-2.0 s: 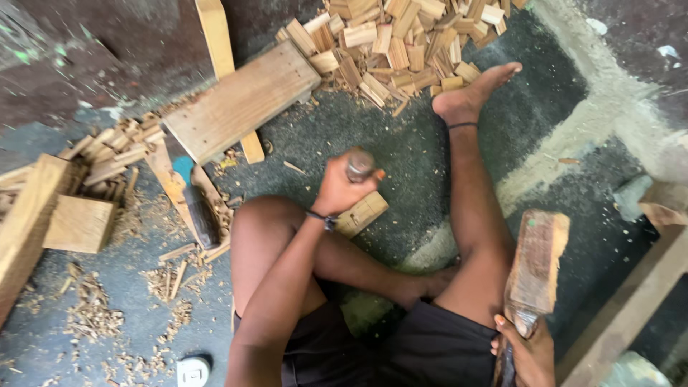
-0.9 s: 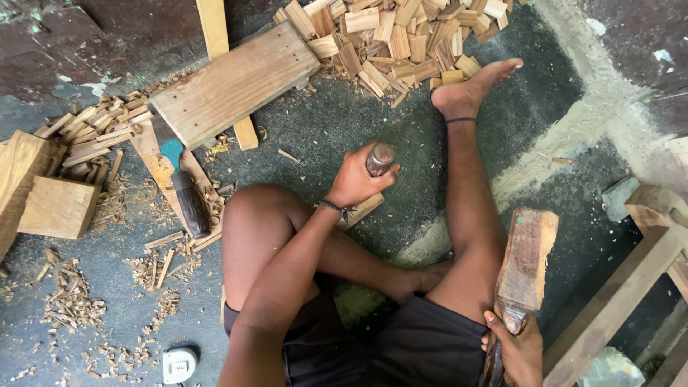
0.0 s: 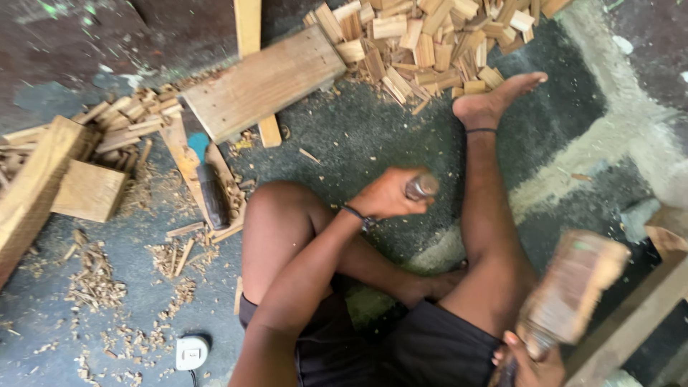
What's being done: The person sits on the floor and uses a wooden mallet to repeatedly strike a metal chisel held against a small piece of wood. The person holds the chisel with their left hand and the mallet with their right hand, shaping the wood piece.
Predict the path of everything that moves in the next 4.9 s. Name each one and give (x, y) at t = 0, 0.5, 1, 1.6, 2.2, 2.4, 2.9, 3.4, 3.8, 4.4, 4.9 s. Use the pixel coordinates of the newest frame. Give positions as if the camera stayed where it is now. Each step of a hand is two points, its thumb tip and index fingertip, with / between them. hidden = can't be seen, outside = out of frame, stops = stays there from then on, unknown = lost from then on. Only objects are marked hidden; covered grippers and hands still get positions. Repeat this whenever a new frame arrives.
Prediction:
wooden mallet: (565, 296) (642, 344) (477, 227) (646, 332) (485, 230) (630, 280) (474, 175) (487, 246) (535, 300) (547, 305) (530, 292)
metal chisel with round handle: (418, 188) (424, 193) (434, 200) (424, 196) (422, 202) (422, 197) (421, 191) (446, 184) (454, 174) (427, 163) (402, 175)
left hand: (426, 206)/(425, 192) (431, 210)/(429, 195) (444, 219)/(441, 202) (432, 212)/(425, 197) (426, 218)/(428, 199) (429, 216)/(425, 200) (428, 213)/(434, 195) (448, 211)/(443, 201) (459, 189)/(448, 181) (439, 177)/(430, 163) (403, 183)/(399, 167)
right hand: (510, 319)/(527, 317) (470, 86)/(496, 78) (470, 287)/(502, 262) (525, 224)/(553, 217) (462, 292)/(479, 283) (506, 220)/(532, 210) (469, 255)/(469, 243) (464, 299)/(477, 293) (493, 340)/(503, 333) (504, 342)/(509, 333) (494, 332)/(499, 328)

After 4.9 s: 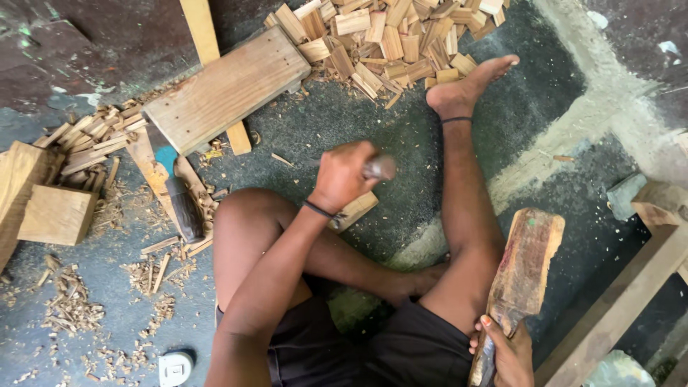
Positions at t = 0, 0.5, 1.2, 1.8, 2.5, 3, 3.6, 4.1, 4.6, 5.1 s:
wooden mallet: (520, 277) (520, 276) (521, 273) (520, 278) (490, 291) (578, 314) (499, 247) (449, 205) (580, 257) (617, 292)
metal chisel with round handle: (376, 169) (368, 175) (378, 196) (385, 189) (398, 197) (392, 185) (400, 198) (405, 214) (400, 201) (404, 203)
left hand: (379, 177)/(372, 161) (390, 185)/(373, 168) (399, 208)/(386, 195) (403, 196)/(390, 184) (405, 212)/(406, 198) (401, 200)/(398, 188) (410, 212)/(407, 198) (407, 220)/(411, 194) (407, 222)/(402, 204) (406, 221)/(400, 206)
right hand: (486, 320)/(492, 316) (486, 318)/(493, 315) (485, 315)/(494, 313) (484, 318)/(492, 316) (483, 340)/(507, 326) (502, 296)/(529, 281) (515, 67)/(510, 73) (449, 262)/(476, 252) (468, 170)/(482, 163) (476, 44)/(516, 60)

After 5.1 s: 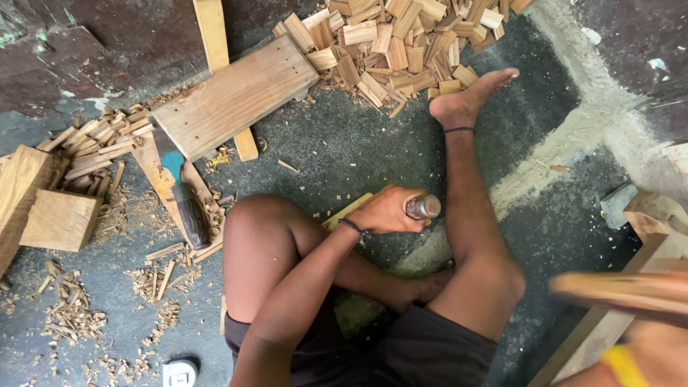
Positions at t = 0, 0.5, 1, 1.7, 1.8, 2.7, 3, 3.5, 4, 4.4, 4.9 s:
wooden mallet: (634, 293) (456, 226) (463, 232) (470, 240) (470, 239) (513, 274) (510, 268) (503, 263) (496, 264) (559, 273) (500, 247)
metal chisel with round handle: (420, 207) (416, 209) (424, 195) (425, 195) (427, 190) (382, 170) (381, 176) (384, 183) (418, 228) (388, 196) (390, 215)
left hand: (423, 226)/(416, 210) (419, 229)/(422, 213) (425, 216)/(422, 204) (429, 211)/(427, 201) (426, 211)/(425, 201) (397, 190)/(390, 185) (401, 192)/(389, 188) (400, 200)/(389, 193) (413, 249)/(427, 231) (396, 218)/(399, 204) (400, 233)/(396, 218)
right hand: (498, 52)/(531, 68) (439, 283)/(470, 269) (529, 65)/(513, 70) (457, 289)/(466, 281) (460, 296)/(469, 285) (496, 319)/(494, 314) (492, 315)/(493, 311) (487, 310)/(490, 309) (484, 313)/(486, 309) (507, 318)/(513, 306) (525, 71)/(510, 78)

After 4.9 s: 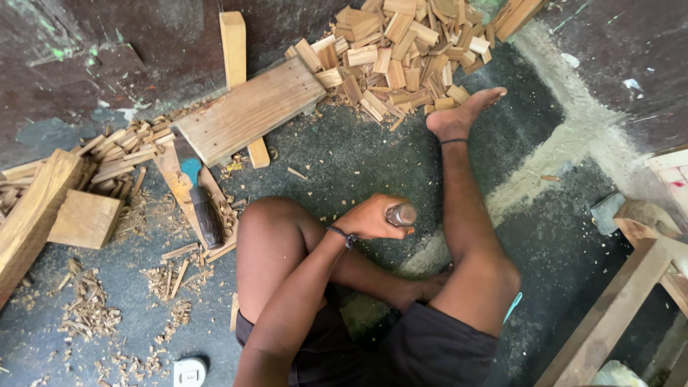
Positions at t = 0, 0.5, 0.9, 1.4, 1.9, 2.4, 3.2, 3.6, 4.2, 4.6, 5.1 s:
wooden mallet: (501, 247) (444, 221) (469, 293) (512, 301) (515, 301) (516, 304) (490, 305) (506, 309) (585, 376) (515, 296) (437, 207)
metal chisel with round handle: (399, 216) (381, 193) (368, 176) (371, 183) (381, 191) (390, 199) (402, 192) (394, 180) (391, 182) (402, 192) (399, 199)
left hand: (408, 233)/(405, 220) (417, 236)/(426, 207) (382, 188)/(384, 181) (386, 196)/(388, 187) (399, 199)/(388, 191) (407, 207)/(395, 198) (415, 205)/(411, 191) (410, 194)/(403, 180) (406, 197)/(401, 185) (414, 206)/(408, 195) (417, 212)/(418, 193)
right hand: (516, 91)/(503, 98) (444, 275)/(472, 258) (449, 346)/(473, 322) (477, 346)/(480, 346) (480, 347)/(480, 348) (482, 344)/(482, 347) (475, 355)/(491, 341) (476, 357)/(492, 353) (514, 95)/(502, 102) (510, 97)/(500, 100) (444, 261)/(480, 241)

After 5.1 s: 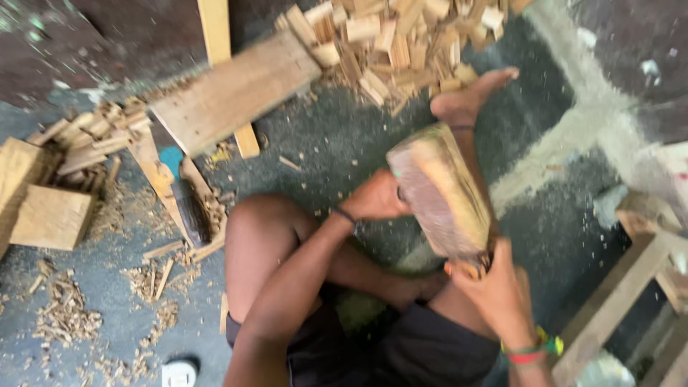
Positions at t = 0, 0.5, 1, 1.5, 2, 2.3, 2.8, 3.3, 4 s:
wooden mallet: (444, 204) (617, 306) (603, 223) (530, 218) (631, 199) (456, 188) (516, 273) (528, 313) (539, 305)
metal chisel with round handle: (402, 193) (411, 202) (416, 197) (421, 204) (425, 183) (417, 187) (416, 177) (414, 155) (377, 162)
left hand: (422, 208)/(423, 187) (417, 218)/(416, 204) (417, 213)/(418, 198) (422, 223)/(432, 205) (428, 200)/(423, 185) (427, 205)/(422, 186) (423, 188)/(413, 165) (419, 165)/(409, 161) (400, 164)/(384, 159)
right hand: (450, 264)/(490, 243) (519, 178)/(520, 167) (462, 99)/(483, 99) (486, 289)/(496, 278) (550, 245)/(545, 235) (459, 255)/(474, 237) (500, 255)/(510, 256) (469, 77)/(530, 80) (528, 79)/(509, 81)

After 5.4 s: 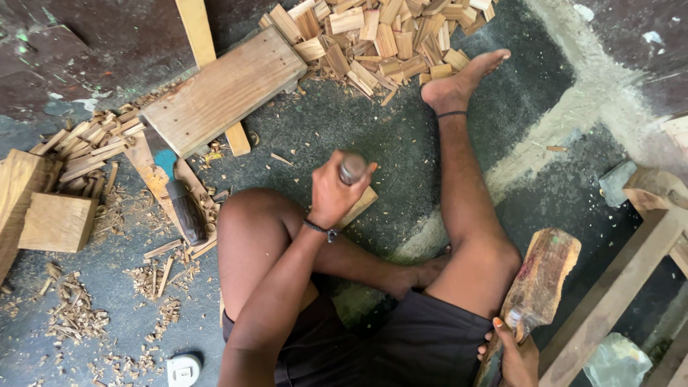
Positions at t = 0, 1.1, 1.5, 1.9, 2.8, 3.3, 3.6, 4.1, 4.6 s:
wooden mallet: (537, 290) (537, 289) (535, 288) (534, 282) (591, 325) (516, 224) (462, 151) (559, 217) (605, 272)
metal chisel with round handle: (350, 171) (387, 191) (354, 163) (388, 196) (387, 181) (393, 175) (396, 171) (401, 183) (408, 186)
left hand: (374, 165)/(353, 158) (404, 204)/(394, 188) (380, 165)/(363, 161) (403, 213)/(396, 197) (404, 198)/(390, 184) (408, 194)/(397, 177) (408, 196)/(400, 173) (414, 202)/(405, 183) (416, 204)/(410, 183)
right hand: (508, 58)/(494, 62) (503, 60)/(493, 57) (506, 61)/(492, 64) (499, 60)/(491, 65) (498, 55)/(495, 60) (491, 63)/(483, 61) (433, 112)/(467, 104) (466, 206)/(482, 198) (503, 41)/(488, 45)

